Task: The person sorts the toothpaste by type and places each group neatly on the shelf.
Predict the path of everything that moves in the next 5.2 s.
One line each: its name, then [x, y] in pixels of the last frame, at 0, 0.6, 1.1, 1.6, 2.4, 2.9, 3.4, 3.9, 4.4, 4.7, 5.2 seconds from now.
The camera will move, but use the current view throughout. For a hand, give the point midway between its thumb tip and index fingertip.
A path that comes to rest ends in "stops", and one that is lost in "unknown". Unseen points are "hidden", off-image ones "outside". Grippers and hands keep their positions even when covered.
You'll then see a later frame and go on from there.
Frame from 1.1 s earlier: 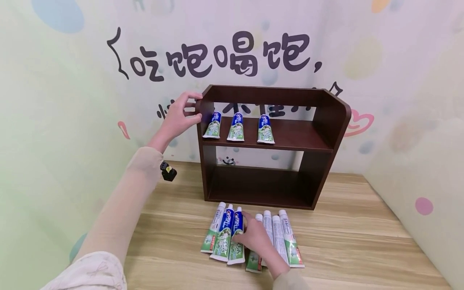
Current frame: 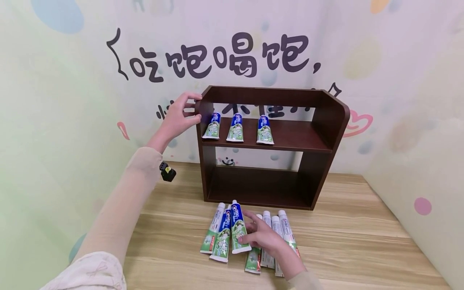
blue and green toothpaste tube: [239, 228] [238, 222] [240, 216] [246, 209] [260, 191] [276, 171] [287, 152] [291, 140] [292, 133] stops
right hand: [240, 224] [240, 226] [243, 225] [248, 220] [262, 205] [278, 187] [289, 165] [293, 152] [294, 144] [295, 141] [296, 138]

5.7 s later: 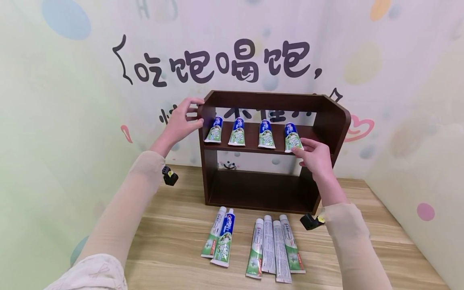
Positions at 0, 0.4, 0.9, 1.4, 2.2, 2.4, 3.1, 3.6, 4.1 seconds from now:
right hand: [295, 143] [296, 144] [295, 144] [294, 142] [294, 142] [294, 140] [292, 144] [271, 156] [251, 173]

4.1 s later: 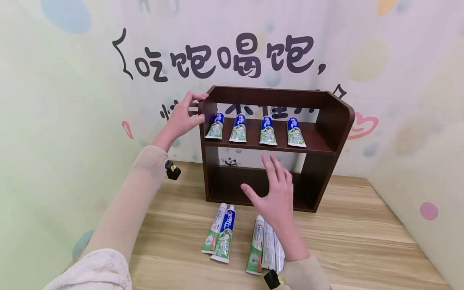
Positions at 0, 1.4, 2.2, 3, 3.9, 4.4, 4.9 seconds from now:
right hand: [252, 171] [236, 197] [229, 213] [222, 230] [223, 231] [226, 235] [227, 239]

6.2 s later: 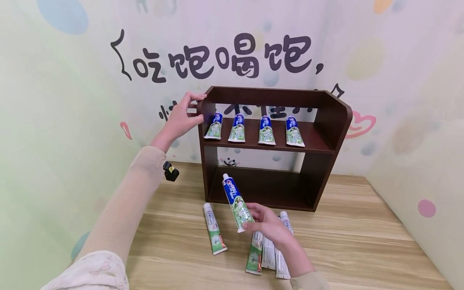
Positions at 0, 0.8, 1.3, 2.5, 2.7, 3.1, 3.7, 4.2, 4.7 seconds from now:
blue and green toothpaste tube: [238, 204] [258, 179] [279, 156] [319, 130] [320, 128] [322, 130] [321, 134] [319, 138] [321, 139]
right hand: [242, 215] [262, 192] [283, 170] [320, 142] [321, 141] [324, 141] [323, 144] [321, 144] [320, 147]

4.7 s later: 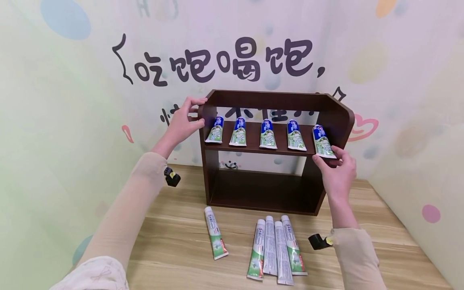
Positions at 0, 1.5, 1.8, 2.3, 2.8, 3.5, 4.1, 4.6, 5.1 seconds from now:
right hand: [322, 150] [325, 145] [325, 145] [325, 143] [327, 145] [319, 162] [302, 192] [297, 207] [295, 213]

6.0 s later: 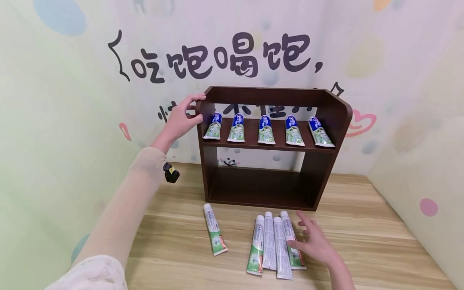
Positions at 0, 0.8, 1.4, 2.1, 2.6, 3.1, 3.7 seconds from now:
white and green toothpaste tube: [291, 241] [291, 241] [291, 241] [291, 241] [292, 241] [291, 238] [287, 227]
right hand: [291, 227] [290, 235] [288, 237] [289, 237] [290, 238] [291, 236] [287, 225]

